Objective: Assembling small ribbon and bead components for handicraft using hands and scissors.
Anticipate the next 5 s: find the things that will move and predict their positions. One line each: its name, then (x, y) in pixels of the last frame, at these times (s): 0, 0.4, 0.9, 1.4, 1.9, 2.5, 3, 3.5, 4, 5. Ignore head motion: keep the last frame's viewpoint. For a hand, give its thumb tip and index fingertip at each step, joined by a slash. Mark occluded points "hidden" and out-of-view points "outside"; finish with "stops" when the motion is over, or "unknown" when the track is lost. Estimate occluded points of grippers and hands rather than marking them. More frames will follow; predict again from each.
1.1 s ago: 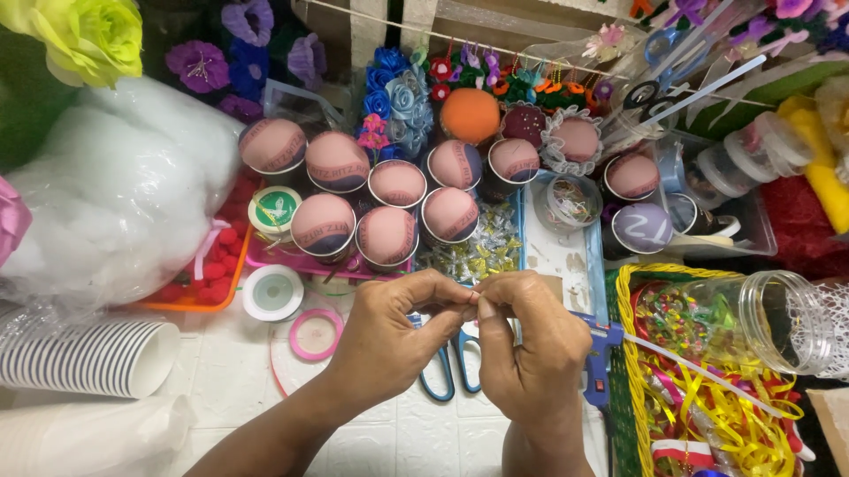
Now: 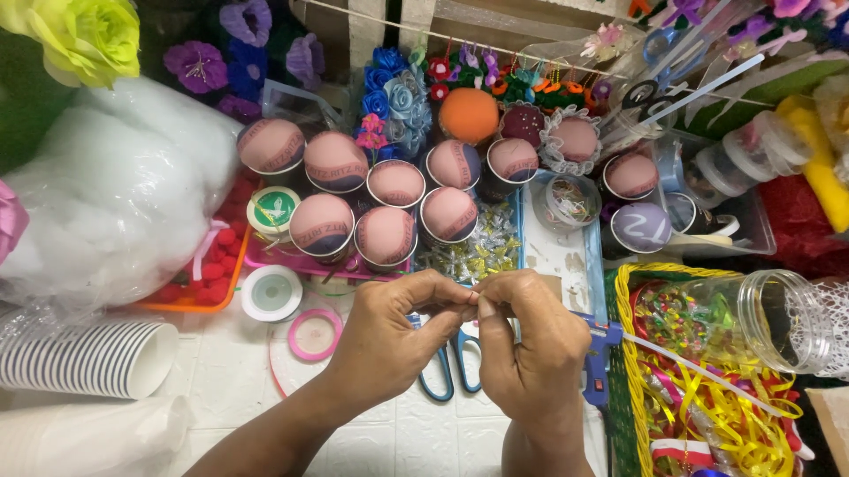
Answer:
sewing needle: (475, 294) (476, 294) (474, 294) (476, 295) (477, 294) (477, 293) (477, 292) (477, 293) (474, 293) (460, 286)
left hand: (471, 307)/(477, 305) (470, 307)/(478, 305) (465, 308)/(475, 304) (471, 307)/(479, 304) (472, 307)/(480, 304) (472, 306)/(480, 305) (472, 306)/(478, 304) (470, 307)/(479, 306) (463, 308)/(476, 306) (452, 301)/(464, 301)
right hand: (493, 295)/(483, 305) (493, 295)/(482, 305) (490, 294)/(482, 303) (495, 294)/(483, 305) (495, 293)/(484, 302) (496, 293)/(483, 304) (495, 293)/(482, 303) (495, 294)/(484, 303) (487, 294)/(480, 302) (470, 292)/(468, 291)

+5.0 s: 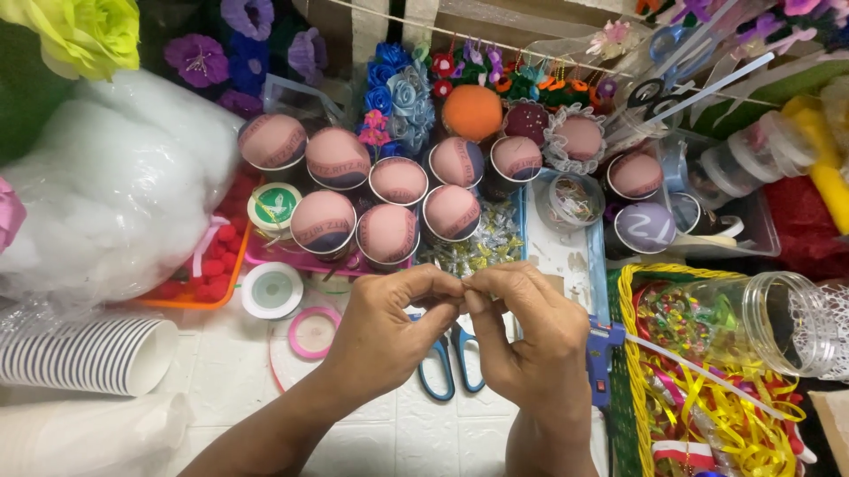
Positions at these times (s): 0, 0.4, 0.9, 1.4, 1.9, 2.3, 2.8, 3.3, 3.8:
pale green thread: hidden hidden hidden (436, 266) (415, 165) (396, 104) (337, 84) (429, 208) (430, 232)
small green thread spool: hidden hidden hidden hidden (349, 341) (375, 331) (399, 307) stops
sewing needle: (464, 285) (468, 284) (471, 297) (440, 264) (426, 248) (418, 263) (413, 277) hidden hidden
left hand: (456, 300)/(469, 300) (457, 296)/(467, 293) (463, 303)/(472, 305) (440, 274)/(446, 263) (390, 95)/(397, 107) outside/(377, 25) outside/(412, 17) (455, 75)/(463, 75) (463, 143)/(464, 145)
right hand: (475, 292)/(473, 290) (473, 296)/(467, 271) (476, 284)/(475, 292) (426, 257)/(431, 252) (428, 258)/(435, 267) (427, 266)/(424, 275) (422, 287)/(419, 297) (385, 334)/(395, 348) (380, 339)/(393, 355)

